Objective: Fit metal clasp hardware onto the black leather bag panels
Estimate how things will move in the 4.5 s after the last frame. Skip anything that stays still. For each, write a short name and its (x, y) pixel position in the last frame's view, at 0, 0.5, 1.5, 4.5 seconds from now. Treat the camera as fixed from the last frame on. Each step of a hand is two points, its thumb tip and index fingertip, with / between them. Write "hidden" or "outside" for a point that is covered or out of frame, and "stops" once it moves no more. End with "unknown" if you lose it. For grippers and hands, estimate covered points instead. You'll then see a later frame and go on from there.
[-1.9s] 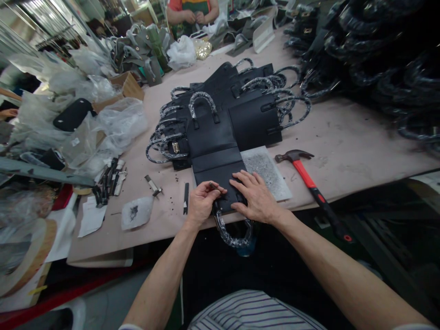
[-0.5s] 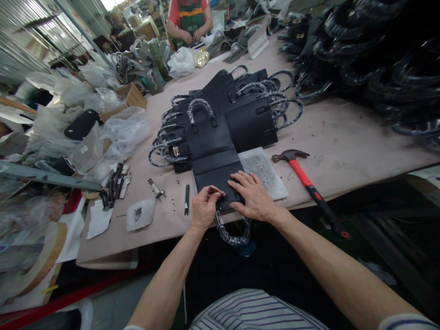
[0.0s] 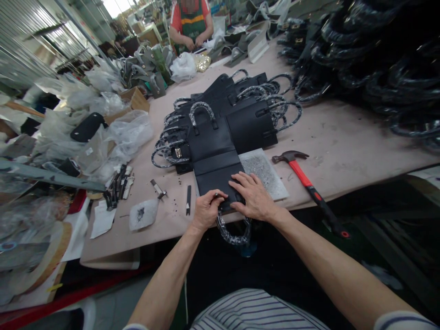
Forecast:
claw hammer with red and black handle: (305, 181) (305, 181) (289, 162) (324, 179)
thin metal hole punch: (219, 195) (221, 196) (221, 195) (184, 191)
left hand: (222, 198)/(227, 197) (223, 196)/(227, 197) (223, 197)/(227, 198) (186, 191)/(188, 195)
right hand: (233, 203)/(229, 183) (237, 197)/(235, 179) (280, 175)/(283, 182) (257, 215)/(246, 189)

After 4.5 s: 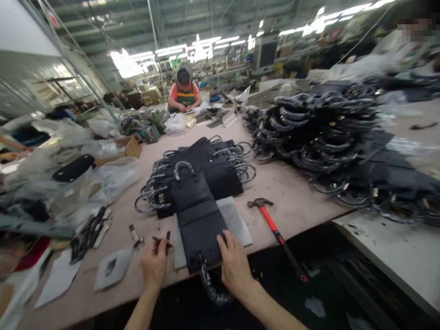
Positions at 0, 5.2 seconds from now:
right hand: (228, 265)/(218, 238) (230, 153)/(230, 156)

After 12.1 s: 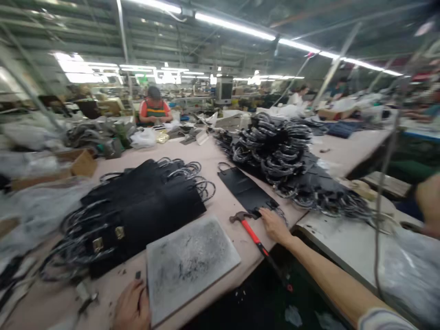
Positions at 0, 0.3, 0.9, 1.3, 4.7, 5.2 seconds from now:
flat dark metal blade: (137, 277) (140, 280) (118, 304) (95, 328) stops
right hand: (267, 220)/(258, 211) (246, 224)/(242, 214) (206, 231)/(206, 222) (208, 242)/(205, 230) unknown

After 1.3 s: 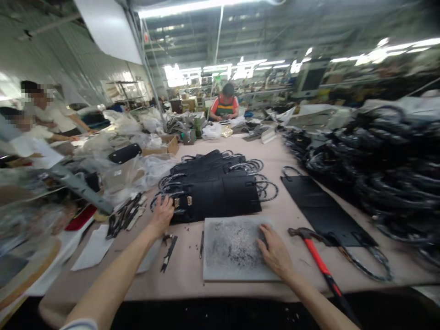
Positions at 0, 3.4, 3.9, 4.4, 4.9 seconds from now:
black leather bag panel with metal clasp: (215, 197) hidden hidden (239, 219) (238, 221)

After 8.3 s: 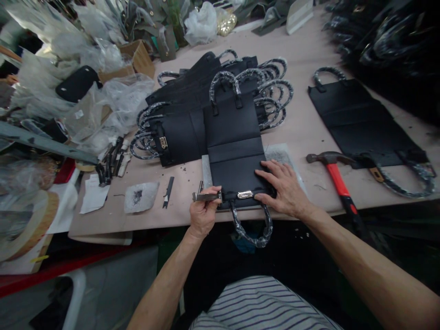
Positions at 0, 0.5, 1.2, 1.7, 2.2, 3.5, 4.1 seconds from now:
claw hammer with red and black handle: (342, 192) (342, 192) (342, 192) (342, 192) (354, 192) (298, 237) (338, 179)
flat steel punch with wide head: (207, 196) (203, 199) (207, 194) (214, 191) (221, 190) (224, 195) (223, 191)
left hand: (220, 199)/(217, 195) (217, 200)/(215, 196) (220, 197)/(219, 194) (223, 196)/(224, 194) (225, 197)/(228, 194) stops
right hand: (256, 195)/(256, 172) (256, 194)/(256, 172) (256, 195)/(257, 172) (256, 195)/(256, 172) (316, 177)/(321, 167) (287, 214)/(304, 223) (320, 175)/(319, 189)

